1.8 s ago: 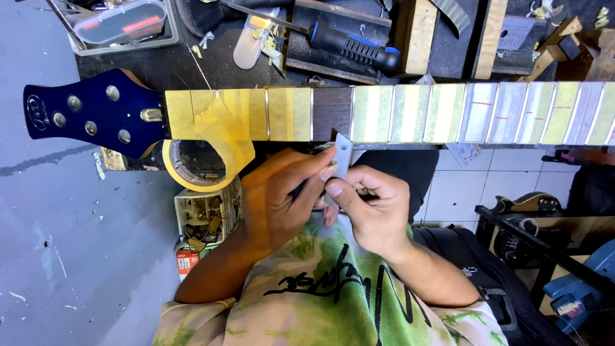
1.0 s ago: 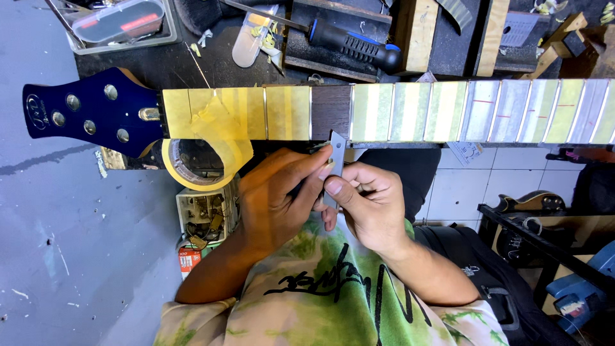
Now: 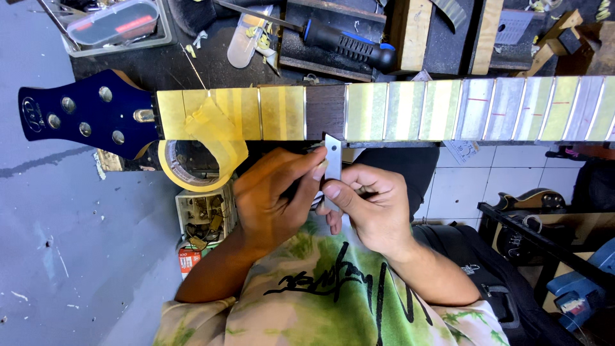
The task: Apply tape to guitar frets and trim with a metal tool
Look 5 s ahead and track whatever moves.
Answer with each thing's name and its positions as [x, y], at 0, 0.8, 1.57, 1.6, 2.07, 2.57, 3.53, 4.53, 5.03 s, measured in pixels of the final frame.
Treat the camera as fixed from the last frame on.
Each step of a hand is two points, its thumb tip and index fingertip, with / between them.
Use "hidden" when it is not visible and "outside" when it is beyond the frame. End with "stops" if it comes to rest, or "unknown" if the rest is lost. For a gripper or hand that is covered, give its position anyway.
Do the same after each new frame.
flat metal cutter blade: [332, 170] [420, 175] [431, 175] [431, 174] [415, 182] [378, 159] [383, 146] stops
yellow masking tape piece: [217, 134] [217, 134] [217, 134] [217, 134] [217, 134] [217, 134] [217, 134] [241, 178] [293, 196]
left hand: [320, 167]/[323, 153] [330, 143]/[349, 138] [327, 116]/[336, 121] [329, 113]/[337, 119] [319, 22]/[335, 27] [225, 118]/[221, 53] unknown
right hand: [325, 188]/[324, 195] [405, 190]/[397, 187] [418, 190]/[418, 207] [418, 190]/[418, 206] [403, 198]/[394, 198] [365, 180]/[367, 156] [352, 189]/[348, 193] [272, 194]/[272, 182] [314, 190]/[324, 175]

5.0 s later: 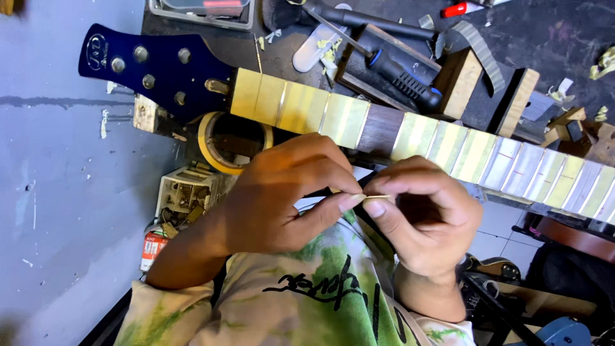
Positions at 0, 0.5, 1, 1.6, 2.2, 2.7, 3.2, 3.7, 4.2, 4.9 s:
yellow masking tape piece: [370, 197] [358, 178] [296, 107] [308, 137] stops
narrow yellow masking tape strip: hidden [376, 196] [365, 217] [388, 208] [358, 220] [386, 222] [375, 166] [384, 147] [362, 139] [363, 136]
left hand: [356, 196]/[359, 191] [356, 169]/[353, 181] [280, 92]/[279, 91] [312, 189]/[319, 163] [364, 211]/[378, 201] [375, 217]/[381, 206] [400, 137]/[385, 146] [411, 110]/[392, 112] [386, 103]/[367, 105] [385, 99]/[364, 102]
right hand: [368, 200]/[381, 189] [376, 231]/[387, 229] [383, 247]/[387, 247] [399, 232]/[409, 233] [374, 221]/[373, 223] [392, 228]/[402, 228] [363, 186]/[365, 194] [374, 177]/[370, 186] [356, 169]/[348, 182] [358, 167]/[344, 177]

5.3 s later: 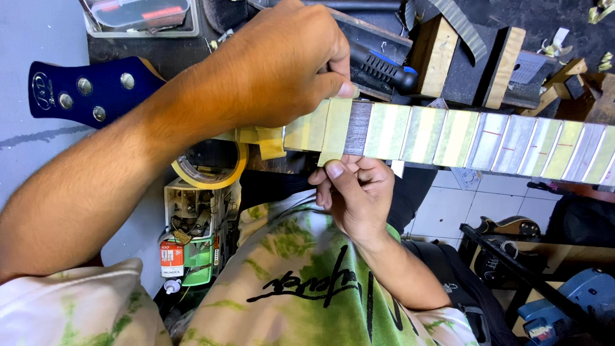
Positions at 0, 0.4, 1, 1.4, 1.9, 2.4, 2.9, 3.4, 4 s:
flat metal cutter blade: [398, 167] hidden hidden hidden [398, 169] [384, 186] [358, 217] [366, 164] [347, 124]
left hand: [353, 84]/[330, 92] [357, 94]/[340, 94] [352, 86]/[348, 93] [347, 86]/[356, 57] [359, 80]/[334, 78] [361, 83]/[330, 83] [354, 84]/[319, 88] [351, 84]/[320, 90] [339, 74]/[311, 93]
right hand: [331, 163]/[317, 175] [405, 197]/[400, 179] [463, 127]/[450, 2] [388, 232]/[401, 92] [409, 176]/[426, 181] [387, 204]/[396, 196] [375, 238]/[376, 227] [363, 180]/[386, 157] [353, 137]/[363, 111]

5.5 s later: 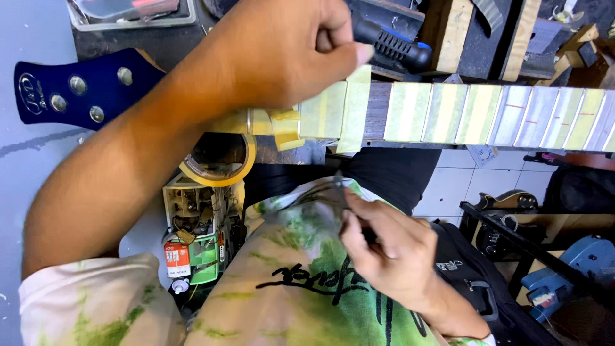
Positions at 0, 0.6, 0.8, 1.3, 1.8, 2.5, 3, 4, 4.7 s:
flat metal cutter blade: [343, 197] [369, 175] [364, 166] [378, 174] [386, 179] [387, 177] [384, 177] [393, 174] [400, 169]
narrow yellow masking tape strip: [355, 110] [367, 104] stops
left hand: [363, 53]/[327, 69] [353, 130]/[345, 144] [347, 130]/[335, 152] unknown
right hand: [346, 219]/[346, 204] [366, 190]/[381, 166] [365, 186]/[376, 163] [379, 195]/[390, 176] [390, 197]/[398, 184] [391, 199]/[396, 187] [389, 197]/[394, 186] [397, 195]/[402, 184] [405, 190]/[411, 180]

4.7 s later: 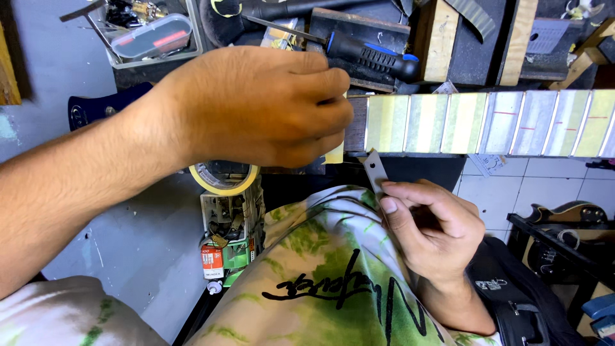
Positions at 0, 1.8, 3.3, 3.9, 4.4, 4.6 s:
flat metal cutter blade: [378, 177] [349, 146] [367, 148] [369, 155] [367, 166] [374, 174]
left hand: [335, 119]/[306, 124] [246, 8]/[281, 26] [300, 127]/[304, 126] [307, 132]/[275, 126] [243, 7]/outside unknown
right hand: [383, 198]/[389, 188] [357, 168]/[364, 140] [370, 169]/[383, 142] [372, 176]/[385, 149] [373, 185]/[385, 159] [379, 190]/[391, 164]

